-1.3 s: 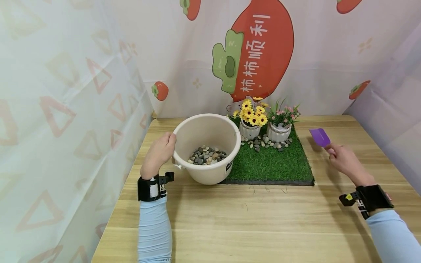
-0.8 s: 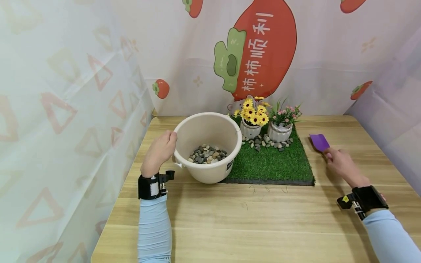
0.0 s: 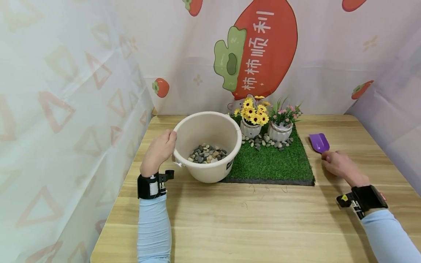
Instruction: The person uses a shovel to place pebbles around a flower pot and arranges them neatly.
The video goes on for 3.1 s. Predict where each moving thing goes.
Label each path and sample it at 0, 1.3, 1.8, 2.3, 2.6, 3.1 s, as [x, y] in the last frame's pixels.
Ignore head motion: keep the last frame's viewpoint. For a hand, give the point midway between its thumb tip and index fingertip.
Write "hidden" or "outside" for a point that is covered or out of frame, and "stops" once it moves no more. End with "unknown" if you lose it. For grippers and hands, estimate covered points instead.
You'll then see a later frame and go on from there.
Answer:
cream plastic bucket of pebbles: [207, 147] [207, 147] [207, 148] [205, 146] [197, 141] [180, 129]
left hand: [171, 133] [174, 131] [172, 134] [168, 136] [160, 127] [145, 119]
right hand: [321, 160] [267, 121] [237, 125] [229, 121] [220, 115] [201, 105]

